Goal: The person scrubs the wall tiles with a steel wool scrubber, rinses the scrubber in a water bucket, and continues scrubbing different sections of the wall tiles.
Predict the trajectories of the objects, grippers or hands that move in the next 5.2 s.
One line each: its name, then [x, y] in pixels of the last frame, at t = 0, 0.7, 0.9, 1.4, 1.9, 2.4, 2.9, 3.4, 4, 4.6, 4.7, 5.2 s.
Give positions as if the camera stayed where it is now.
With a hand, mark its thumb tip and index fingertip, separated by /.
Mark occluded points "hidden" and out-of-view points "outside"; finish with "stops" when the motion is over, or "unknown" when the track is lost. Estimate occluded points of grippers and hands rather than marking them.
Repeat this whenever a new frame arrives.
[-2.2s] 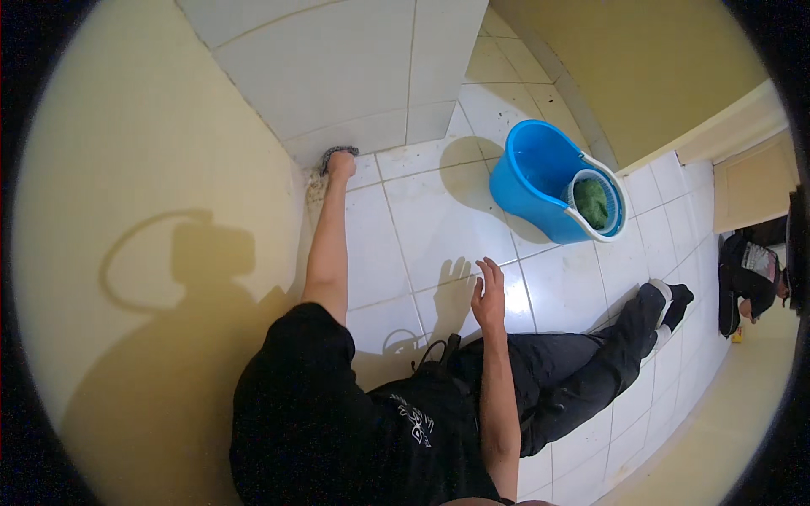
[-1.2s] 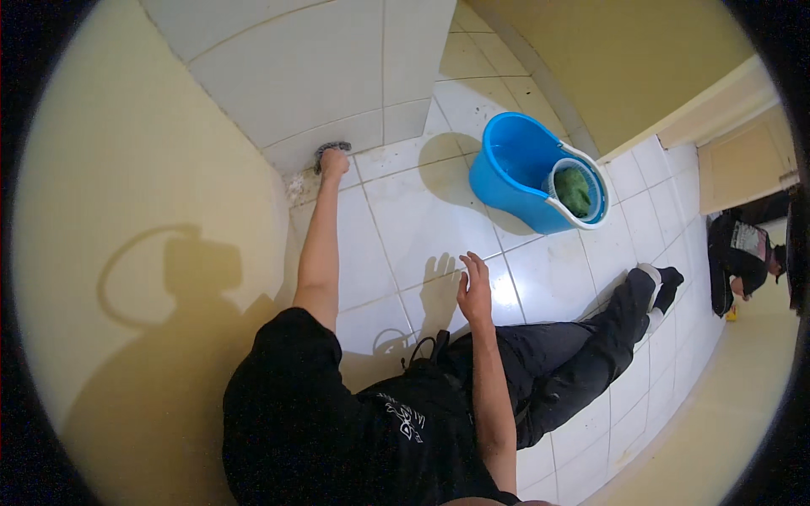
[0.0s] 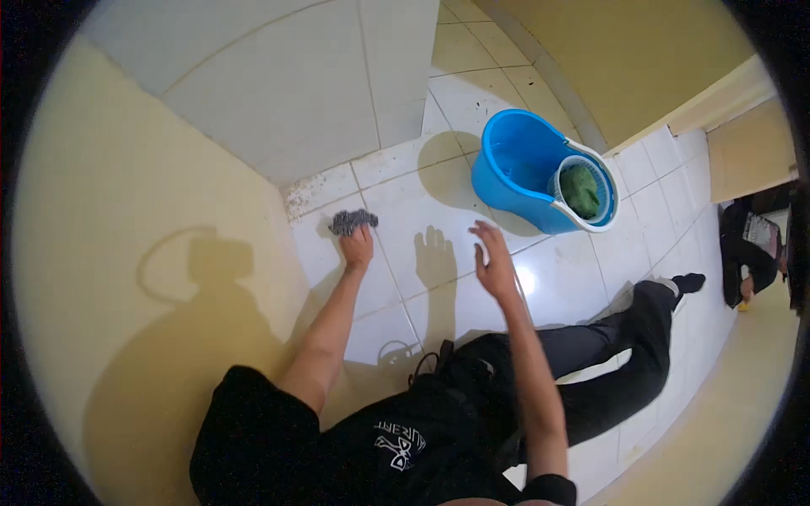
steel wool scrubber: [353, 221] [347, 256] [348, 261] [343, 268] [351, 266] [334, 204] [517, 154] [506, 174] [503, 178] [518, 157] [520, 156] [540, 144]
left hand: [363, 222]/[361, 223] [362, 256]/[356, 249] [361, 263]/[354, 256] [360, 274]/[353, 268] [359, 271]/[351, 263] [345, 206]/[344, 200] [498, 170]/[497, 164] [503, 186]/[503, 186] [496, 171]/[492, 174] [511, 151]/[517, 151] [510, 148]/[517, 146] [529, 136]/[533, 126]
right hand: [479, 250]/[473, 233] [530, 169]/[526, 158] [555, 158]/[549, 149] [548, 137]/[542, 133] [533, 133]/[528, 129] [547, 159]/[541, 156] [552, 142]/[544, 141] [519, 163]/[516, 158] [510, 181]/[506, 182] [527, 164]/[524, 163] [528, 161]/[526, 159] [545, 155]/[545, 142]

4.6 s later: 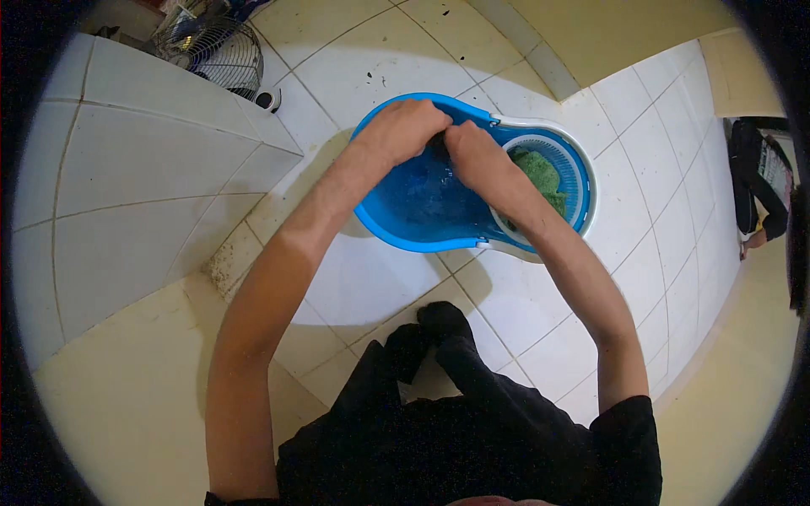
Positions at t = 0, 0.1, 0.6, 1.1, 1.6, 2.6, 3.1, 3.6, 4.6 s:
steel wool scrubber: [439, 143] [439, 144] [453, 139] [450, 156] [455, 139] [461, 138] [458, 149] [457, 155] [455, 167]
left hand: [425, 139]/[436, 133] [419, 139]/[432, 131] [429, 137]/[433, 116] [406, 146]/[417, 130] [427, 161]/[427, 122] [430, 169]/[434, 141] [412, 171]/[414, 160] [400, 166]/[404, 158] [442, 195]/[449, 145]
right hand: [454, 149]/[451, 147] [453, 147]/[451, 143] [468, 150]/[467, 125] [466, 170]/[469, 141] [463, 149]/[468, 122] [471, 130]/[472, 119] [457, 141]/[462, 129] [440, 187]/[440, 182] [464, 171]/[461, 152]

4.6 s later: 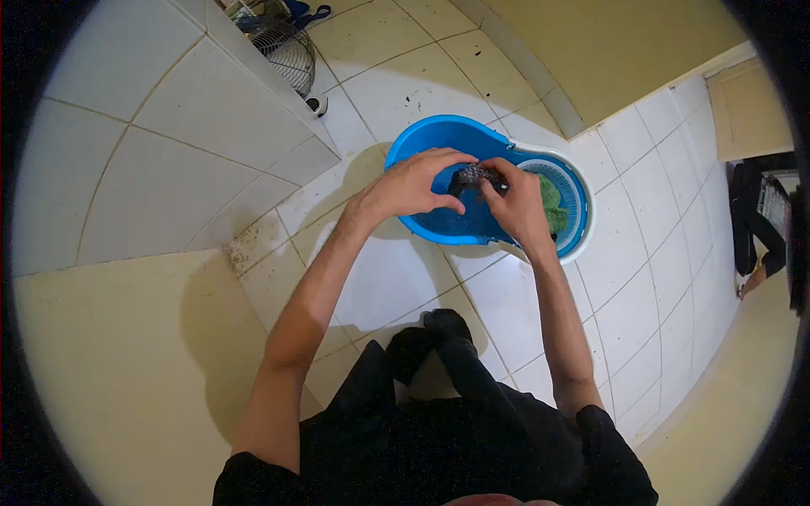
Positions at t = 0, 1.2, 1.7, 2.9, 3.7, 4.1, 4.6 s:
steel wool scrubber: [476, 178] [479, 167] [464, 172] [487, 172] [475, 164] [473, 154] [495, 163]
left hand: [463, 200]/[472, 160] [428, 173]/[446, 140] [447, 194]/[458, 168] [457, 194]/[468, 154] [466, 163]/[469, 141] [471, 153]/[477, 143] [483, 165]/[477, 162]
right hand: [483, 183]/[482, 167] [487, 169]/[491, 158] [470, 178]/[477, 161] [487, 178]/[497, 160] [475, 182]/[481, 164] [481, 160]/[491, 127] [534, 131]/[545, 101]

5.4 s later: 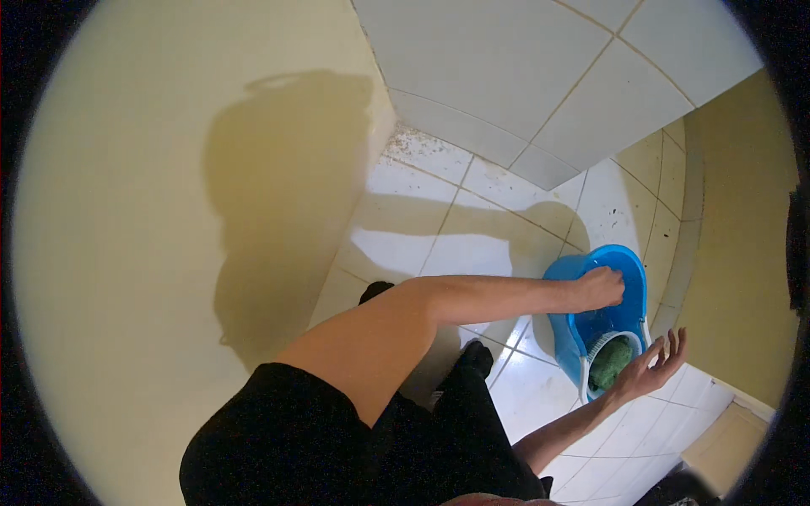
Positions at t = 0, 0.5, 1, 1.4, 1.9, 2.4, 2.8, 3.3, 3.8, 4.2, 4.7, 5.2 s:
steel wool scrubber: hidden hidden hidden [631, 285] [502, 165] [456, 150] [463, 148] [473, 143] [466, 143] [465, 145] [484, 145] [482, 143]
left hand: [607, 305]/[605, 301] [618, 317]/[616, 311] [619, 308]/[614, 302] [620, 283]/[626, 276] [496, 162]/[500, 168] [455, 146]/[457, 158] [467, 139]/[468, 144] [465, 136]/[462, 141] [464, 137]/[464, 143] [463, 136]/[464, 144] [476, 137]/[477, 146] [478, 135]/[480, 144]
right hand: [666, 342]/[684, 334] [657, 351]/[676, 344] [647, 366]/[673, 359] [641, 342]/[668, 334] [559, 244]/[584, 217] [521, 248]/[532, 222] [515, 254]/[525, 230] [504, 255]/[513, 233] [487, 246]/[491, 226] [478, 232]/[479, 218] [435, 281]/[431, 264] [434, 283]/[437, 260]

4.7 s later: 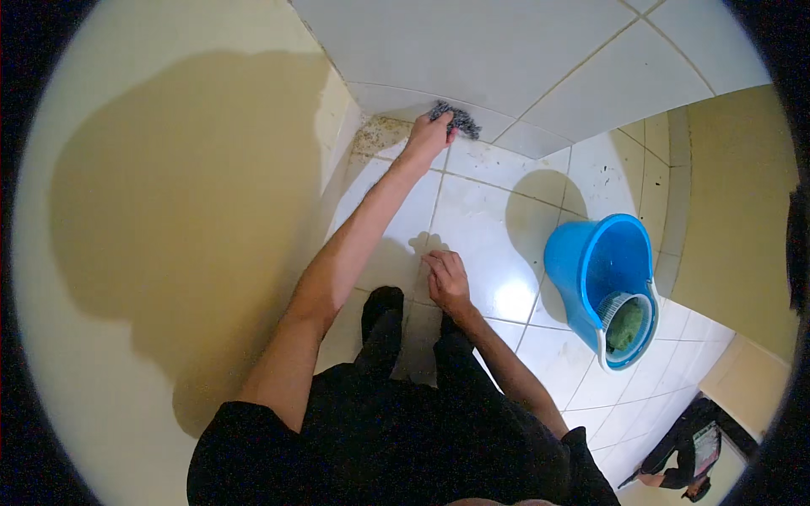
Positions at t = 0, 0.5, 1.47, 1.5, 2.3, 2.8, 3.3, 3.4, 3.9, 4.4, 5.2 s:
steel wool scrubber: [454, 120] [452, 118] [460, 120] [464, 119] [444, 125] [428, 127] [441, 119] [433, 124] [442, 118] [435, 122] [433, 122]
left hand: [444, 113]/[447, 122] [446, 111]/[449, 120] [451, 116]/[452, 122] [455, 115]/[456, 121] [441, 118]/[446, 126] [424, 118]/[429, 125] [432, 113]/[436, 121] [429, 114]/[433, 121] [430, 111]/[433, 118] [419, 112]/[423, 119] [428, 113]/[433, 119]
right hand: [432, 273]/[424, 258] [431, 274]/[429, 251] [430, 276]/[430, 254] [430, 276]/[430, 254] [427, 251]/[418, 232] stops

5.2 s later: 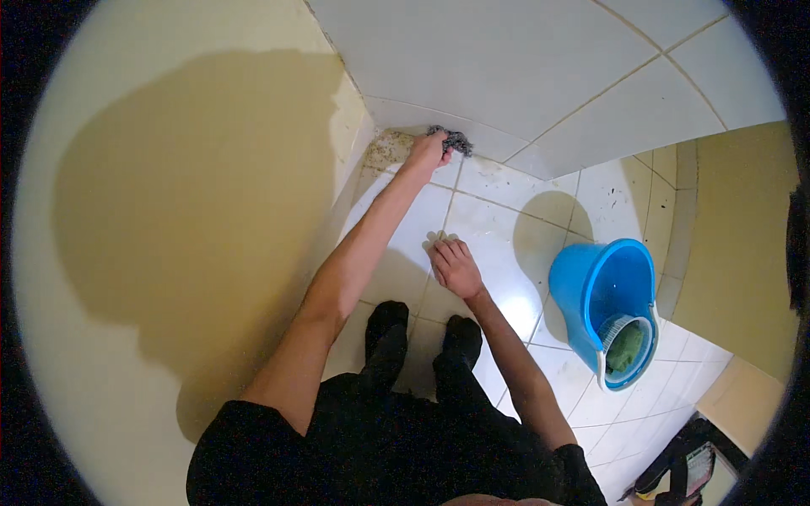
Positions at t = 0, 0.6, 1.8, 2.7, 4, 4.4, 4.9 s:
steel wool scrubber: [452, 140] [446, 142] [476, 149] [502, 144] [505, 142] [478, 153] [502, 156]
left hand: [447, 131]/[452, 138] [434, 132]/[438, 138] [473, 138]/[474, 144] [494, 135]/[496, 141] [497, 136]/[499, 140] [472, 146]/[473, 151] [504, 144]/[508, 149]

